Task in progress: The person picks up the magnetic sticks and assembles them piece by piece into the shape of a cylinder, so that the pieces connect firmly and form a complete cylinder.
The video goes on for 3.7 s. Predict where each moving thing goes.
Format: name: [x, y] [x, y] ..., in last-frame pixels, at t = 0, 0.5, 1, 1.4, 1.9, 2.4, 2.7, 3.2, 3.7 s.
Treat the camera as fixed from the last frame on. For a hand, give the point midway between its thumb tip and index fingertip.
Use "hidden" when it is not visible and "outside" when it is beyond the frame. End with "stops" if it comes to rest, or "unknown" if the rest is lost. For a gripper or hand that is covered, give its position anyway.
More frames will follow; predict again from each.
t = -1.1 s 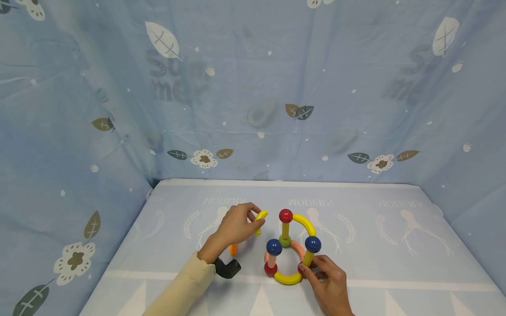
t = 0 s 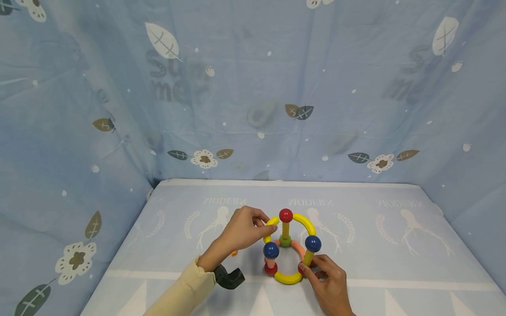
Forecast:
orange curved magnetic stick: [234, 253] [234, 253] [234, 253] [234, 243] [243, 274] [300, 278] [308, 263] [305, 258] [303, 257]
left hand: [271, 227] [268, 223] [233, 234] [232, 248] [242, 280] [301, 286] [307, 268] [304, 264] [302, 263]

